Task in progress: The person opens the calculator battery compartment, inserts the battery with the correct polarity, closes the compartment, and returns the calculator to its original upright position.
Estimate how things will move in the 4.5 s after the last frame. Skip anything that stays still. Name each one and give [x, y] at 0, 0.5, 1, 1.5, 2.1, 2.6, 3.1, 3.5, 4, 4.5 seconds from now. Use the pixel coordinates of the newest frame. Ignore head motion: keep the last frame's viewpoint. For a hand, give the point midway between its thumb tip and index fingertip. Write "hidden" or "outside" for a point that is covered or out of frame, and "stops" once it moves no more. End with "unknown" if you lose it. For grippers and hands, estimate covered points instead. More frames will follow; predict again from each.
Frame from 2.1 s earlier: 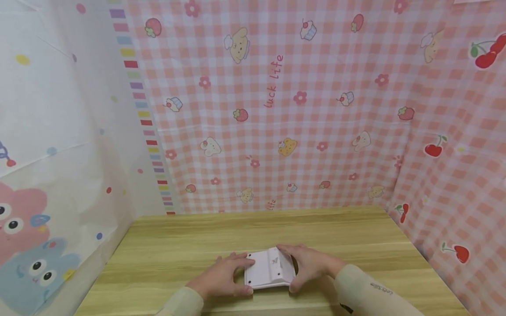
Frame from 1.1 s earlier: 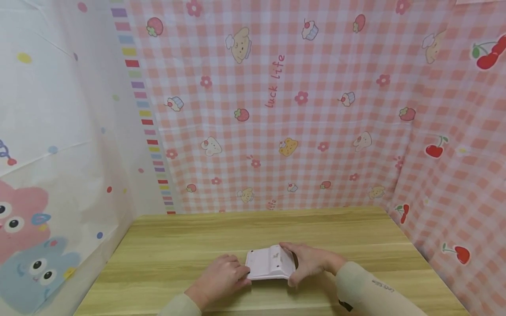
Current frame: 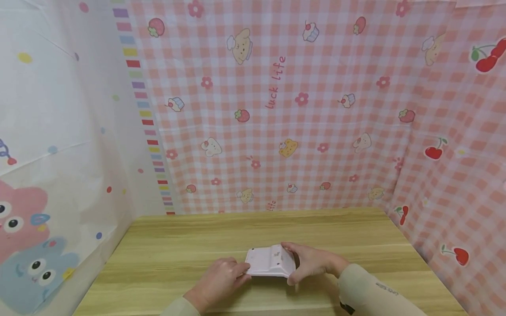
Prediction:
pale pink calculator: [270, 262] [269, 259] [267, 256] [267, 252] [266, 247] [265, 246] [264, 247] [265, 247] stops
left hand: [249, 267] [248, 264] [245, 259] [243, 257] [241, 255] [241, 255] [243, 256] [245, 255] [245, 256] [248, 259]
right hand: [282, 255] [282, 251] [284, 252] [284, 244] [284, 240] [284, 237] [285, 234] [284, 230] [285, 228] [287, 224]

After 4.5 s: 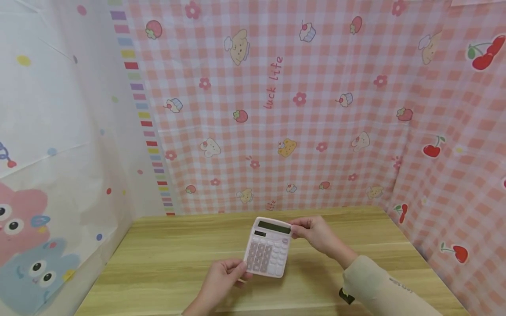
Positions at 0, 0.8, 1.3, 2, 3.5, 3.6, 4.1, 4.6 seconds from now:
right hand: [286, 224] [283, 221] [281, 222] [281, 224] [279, 230] [280, 231] [282, 247] [287, 253]

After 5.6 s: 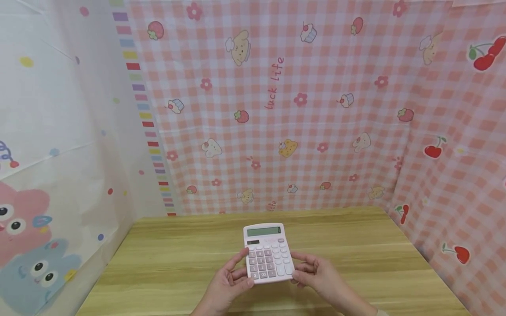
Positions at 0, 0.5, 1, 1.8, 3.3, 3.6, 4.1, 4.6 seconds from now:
pale pink calculator: [269, 253] [268, 254] [268, 254] [266, 251] [268, 226] stops
left hand: [249, 260] [249, 261] [249, 261] [246, 256] [253, 226] [256, 227] [255, 230] [254, 232]
right hand: [288, 258] [288, 260] [286, 262] [283, 256] [280, 227] [281, 228] stops

